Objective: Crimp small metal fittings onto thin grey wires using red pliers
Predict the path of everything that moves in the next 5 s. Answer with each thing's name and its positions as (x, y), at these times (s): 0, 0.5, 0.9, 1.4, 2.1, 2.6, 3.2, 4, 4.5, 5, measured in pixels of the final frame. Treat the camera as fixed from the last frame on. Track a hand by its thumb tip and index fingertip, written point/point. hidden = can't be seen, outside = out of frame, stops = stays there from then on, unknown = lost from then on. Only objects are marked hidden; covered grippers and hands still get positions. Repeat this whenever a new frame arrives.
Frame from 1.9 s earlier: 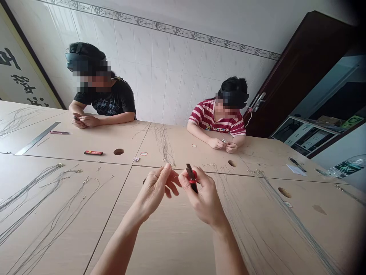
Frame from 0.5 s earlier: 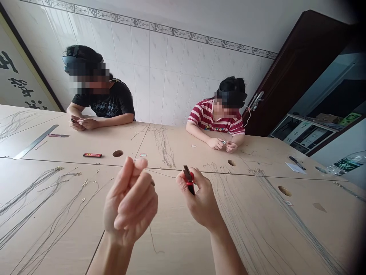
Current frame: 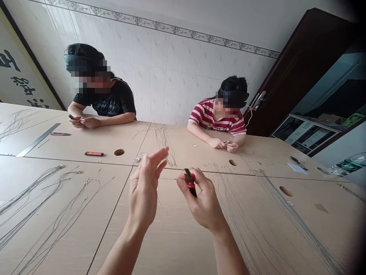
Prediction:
red and black pliers: (191, 183) (194, 182) (193, 180) (196, 178) stops
thin grey wire: (168, 179) (178, 177) (179, 178) (179, 175) (183, 177) (183, 176) (183, 177) (180, 175) stops
left hand: (147, 155)/(166, 151) (173, 163)/(178, 183) (177, 174)/(174, 186) (177, 171)/(173, 183) (183, 176)/(181, 185) (181, 175)/(179, 184) (181, 175)/(180, 185) (175, 170)/(181, 176) (179, 178)/(177, 188) (176, 181)/(175, 187)
right hand: (180, 180)/(183, 188) (183, 178)/(186, 187) (183, 179)/(187, 188) (185, 176)/(184, 183) (185, 177)/(189, 187) (185, 176)/(188, 185) (188, 176)/(191, 185) (185, 175)/(188, 185) (184, 177)/(188, 186) (183, 177)/(189, 188)

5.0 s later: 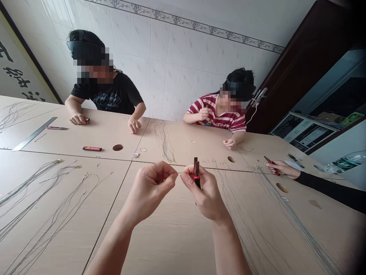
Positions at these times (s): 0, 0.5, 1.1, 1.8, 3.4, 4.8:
red and black pliers: (197, 176) (197, 177) (196, 179) (197, 176) (206, 170) (198, 178)
thin grey wire: (179, 173) (179, 173) (178, 173) (180, 172) (176, 165) (172, 170)
right hand: (181, 173)/(187, 184) (183, 172)/(185, 181) (181, 174)/(185, 183) (182, 171)/(186, 182) (195, 166)/(197, 173) (191, 175)/(191, 180)

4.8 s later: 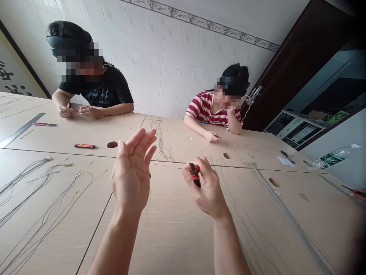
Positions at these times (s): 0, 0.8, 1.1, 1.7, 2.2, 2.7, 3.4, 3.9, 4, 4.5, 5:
red and black pliers: (195, 174) (205, 174) (209, 173) (202, 171) (199, 173) (197, 176) (196, 174) (188, 171) stops
thin grey wire: (169, 167) (179, 168) (189, 163) (181, 175) (172, 163) (179, 169) (178, 171) (173, 162) (173, 162) (177, 161) (178, 161)
left hand: (120, 140)/(145, 132) (170, 148)/(183, 151) (189, 163)/(193, 187) (178, 182)/(168, 233) (112, 144)/(131, 143) (176, 157)/(184, 166) (174, 167)/(172, 179) (168, 158)/(170, 169) (168, 158)/(169, 169) (175, 161)/(176, 173) (176, 163)/(177, 174)
right hand: (188, 172)/(187, 177) (192, 169)/(193, 175) (196, 165)/(197, 171) (190, 165)/(191, 172) (187, 168)/(187, 174) (185, 171)/(186, 177) (182, 170)/(183, 177) (183, 172)/(179, 170) (184, 174)/(179, 173) (185, 174)/(183, 176) (185, 174)/(184, 175)

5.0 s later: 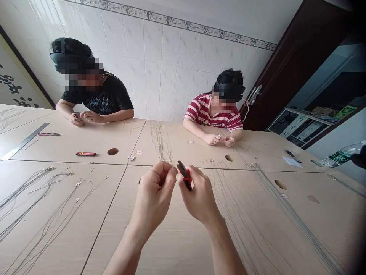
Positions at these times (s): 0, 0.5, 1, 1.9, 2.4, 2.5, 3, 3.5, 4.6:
red and black pliers: (186, 176) (185, 176) (185, 176) (186, 174) (186, 175) (184, 175) (182, 177) (179, 178) (192, 181)
thin grey wire: (176, 168) (176, 167) (176, 168) (180, 172) (179, 175) (177, 174) (175, 176) (171, 175) (174, 180)
left hand: (173, 170)/(174, 182) (174, 169)/(176, 182) (175, 170)/(176, 182) (179, 173)/(175, 189) (181, 173)/(162, 187) (181, 174)/(161, 189) (176, 176)/(158, 191) (168, 174)/(162, 190) (170, 181)/(172, 177)
right hand: (183, 180)/(182, 182) (183, 180)/(184, 184) (182, 180)/(186, 187) (180, 177)/(183, 185) (180, 178)/(186, 185) (180, 179)/(184, 186) (177, 178)/(177, 185) (174, 181)/(177, 187) (178, 179)/(181, 187)

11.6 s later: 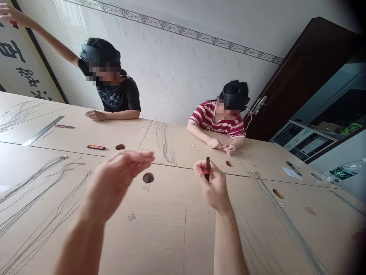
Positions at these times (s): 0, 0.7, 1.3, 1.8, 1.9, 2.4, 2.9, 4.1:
red and black pliers: (207, 171) (194, 179) (196, 183) (206, 176) (205, 176) (200, 180) (200, 179) (197, 177)
thin grey wire: (174, 164) (161, 172) (173, 176) (187, 185) (181, 184) (177, 172) (184, 173) (180, 170)
left hand: (125, 160)/(141, 164) (106, 157)/(126, 197) (161, 148)/(178, 157) (188, 213)/(161, 233) (168, 212)/(158, 237) (155, 152)/(182, 148) (176, 163)/(178, 180) (174, 169)/(173, 178)
right hand: (196, 167)/(196, 172) (181, 172)/(181, 182) (182, 176)/(184, 184) (194, 169)/(193, 178) (192, 168)/(192, 178) (188, 172)/(189, 181) (188, 171)/(189, 179) (185, 171)/(183, 174)

